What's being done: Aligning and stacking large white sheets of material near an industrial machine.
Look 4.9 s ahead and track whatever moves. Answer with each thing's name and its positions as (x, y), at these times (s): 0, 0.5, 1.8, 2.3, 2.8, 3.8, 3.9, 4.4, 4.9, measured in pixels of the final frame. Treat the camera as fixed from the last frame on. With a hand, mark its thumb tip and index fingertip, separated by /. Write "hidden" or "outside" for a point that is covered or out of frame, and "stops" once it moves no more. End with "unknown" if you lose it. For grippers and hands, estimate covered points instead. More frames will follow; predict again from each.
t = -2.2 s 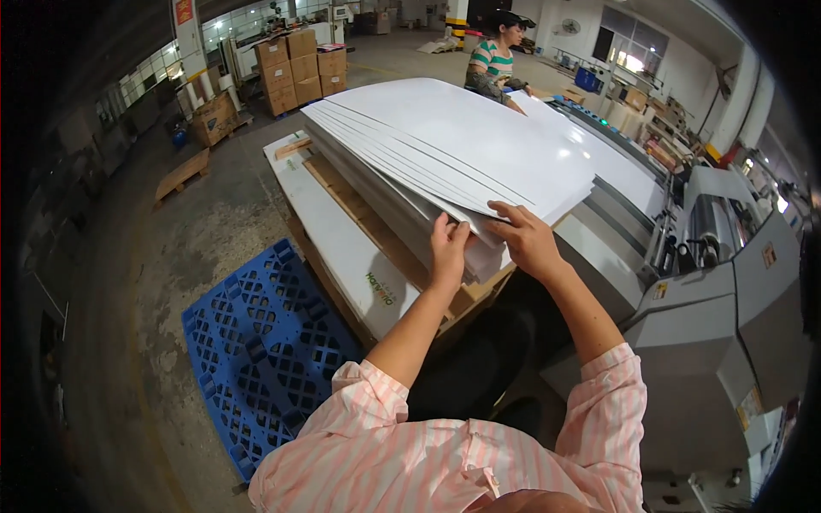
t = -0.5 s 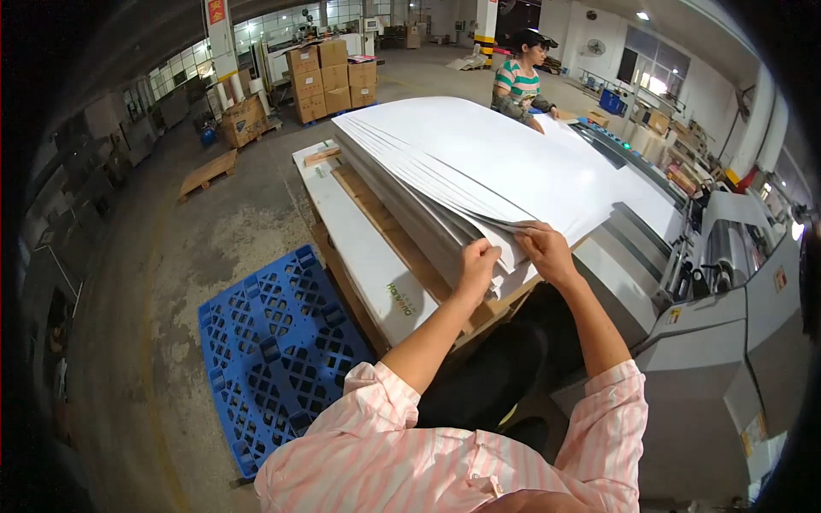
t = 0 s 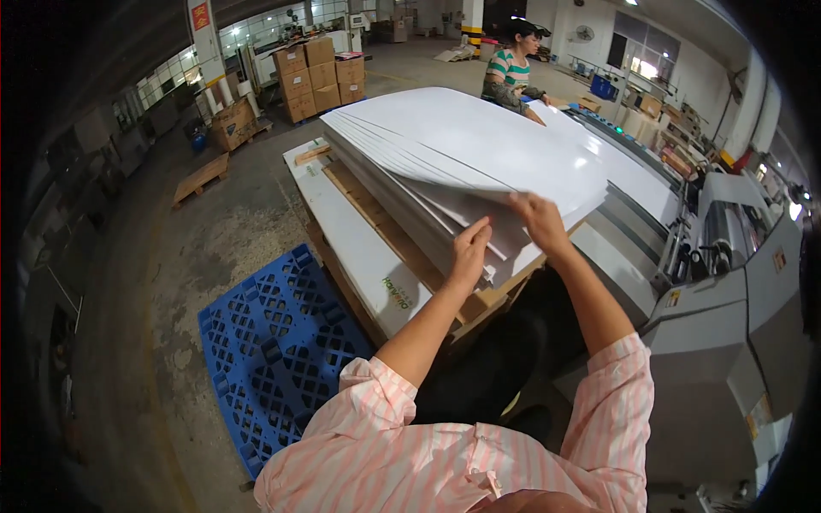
stack of large white sheets: (464, 151) (462, 156) (456, 155) (469, 150) (483, 149) (508, 171) (504, 170) (512, 175) (490, 154)
left hand: (492, 229)/(491, 221) (482, 234)/(476, 221) (478, 220)/(471, 218) (496, 239)/(499, 247) (490, 229)/(492, 224) (463, 208)/(465, 213) (461, 206)/(463, 213) (460, 197)/(461, 207) (462, 188)/(464, 192)
right hand: (518, 196)/(519, 202) (515, 235)/(508, 225) (512, 222)/(516, 212) (525, 213)/(521, 209) (509, 216)/(509, 210) (433, 367)/(429, 358) (425, 379)/(421, 371) (429, 373)/(435, 370) (427, 374)/(439, 371)

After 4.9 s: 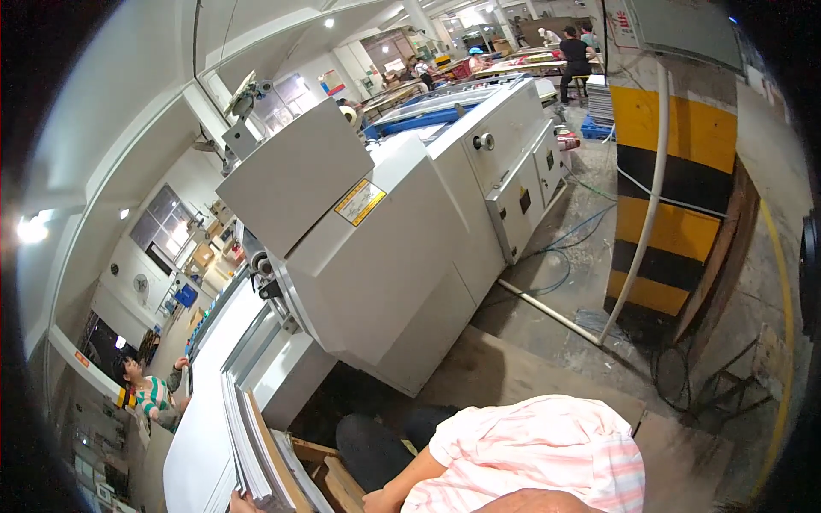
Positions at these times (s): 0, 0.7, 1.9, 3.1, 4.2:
stack of large white sheets: (205, 455) (209, 448) (212, 442) stops
left hand: (231, 482)/(235, 481) (233, 486)/(238, 486) (238, 496)/(246, 496) stops
right hand: outside outside (377, 507)/(371, 503) stops

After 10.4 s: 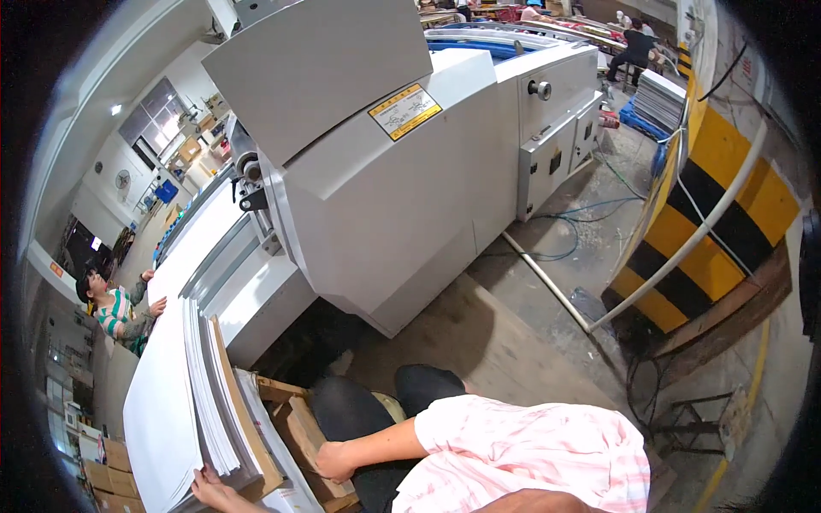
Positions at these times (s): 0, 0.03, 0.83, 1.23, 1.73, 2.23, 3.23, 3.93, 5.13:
stack of large white sheets: (164, 401) (166, 400) (167, 404) (167, 402) (159, 436) (139, 456) (149, 455) stops
left hand: (191, 470)/(193, 468) (190, 469)/(192, 466) (192, 472)/(195, 468) (194, 471)/(198, 466) (204, 463)/(205, 459) (214, 453)/(203, 450) (202, 459)/(204, 462) (204, 456)/(203, 449) (205, 460)/(204, 462)
right hand: (338, 480)/(336, 469) (338, 480)/(337, 468) (340, 479)/(339, 470) (342, 482)/(340, 473) (227, 452)/(223, 449) (164, 435)/(162, 435) (178, 439)/(185, 427) (195, 447)/(191, 445) (183, 441)/(190, 431)

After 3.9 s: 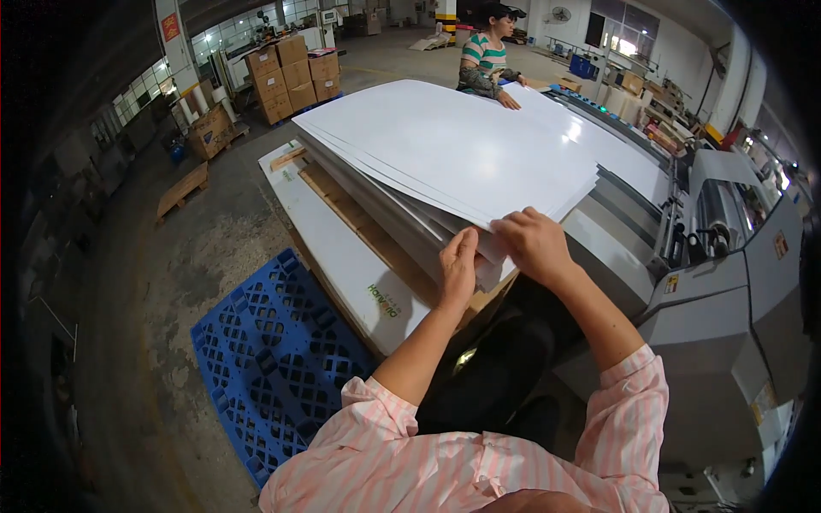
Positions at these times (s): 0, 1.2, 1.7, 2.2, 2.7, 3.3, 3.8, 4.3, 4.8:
stack of large white sheets: (449, 150) (446, 149) (445, 149) (438, 133) (446, 155) (449, 156) (443, 154) (443, 154) (446, 133)
left hand: (477, 237)/(484, 234) (470, 236)/(451, 224) (475, 241)/(482, 250) (477, 244)/(476, 229) (473, 241)/(461, 226) (476, 281)/(475, 260) (471, 248)/(444, 225) (459, 237)/(455, 228) (466, 244)/(472, 252)
right hand: (501, 234)/(500, 227) (502, 215)/(515, 224) (502, 232)/(513, 236) (520, 181)/(518, 182) (498, 247)/(494, 237) (498, 229)/(501, 226) (494, 232)/(496, 228) (483, 231)/(489, 226) (510, 167)/(505, 177)

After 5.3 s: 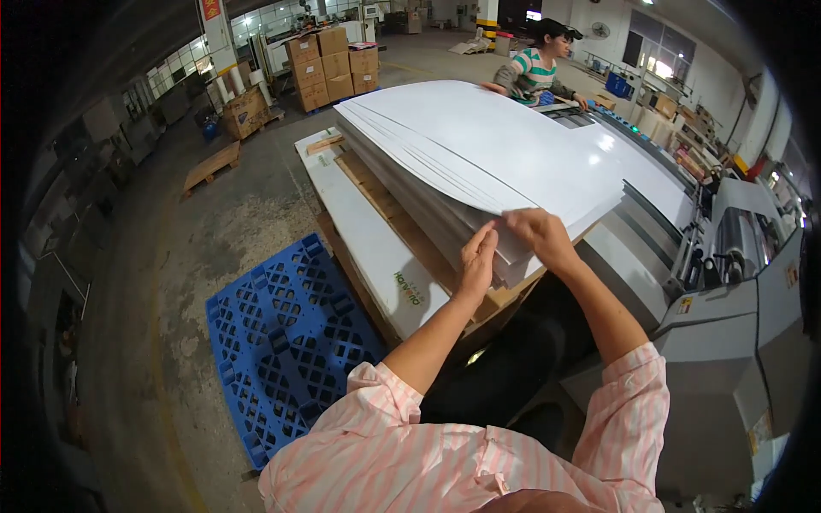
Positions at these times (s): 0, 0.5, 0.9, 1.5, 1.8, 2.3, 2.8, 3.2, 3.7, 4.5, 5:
stack of large white sheets: (480, 150) (475, 153) (479, 156) (476, 153) (479, 133) (475, 151) stops
left hand: (494, 233)/(496, 226) (485, 239)/(466, 221) (470, 235)/(469, 223) (486, 232)/(476, 226) (491, 236)/(500, 244) (492, 233)/(496, 230) (499, 242)/(499, 233) (482, 234)/(468, 219) (484, 234)/(482, 226) (499, 244)/(502, 251) (497, 237)/(496, 226)
right hand: (514, 221)/(513, 214) (513, 230)/(511, 228) (504, 244)/(510, 239) (515, 227)/(513, 219) (535, 172)/(528, 175) (511, 235)/(508, 223) (513, 223)/(515, 221) (527, 243)/(510, 228) (513, 234)/(516, 229) (522, 214)/(522, 215) (515, 220)/(514, 208)

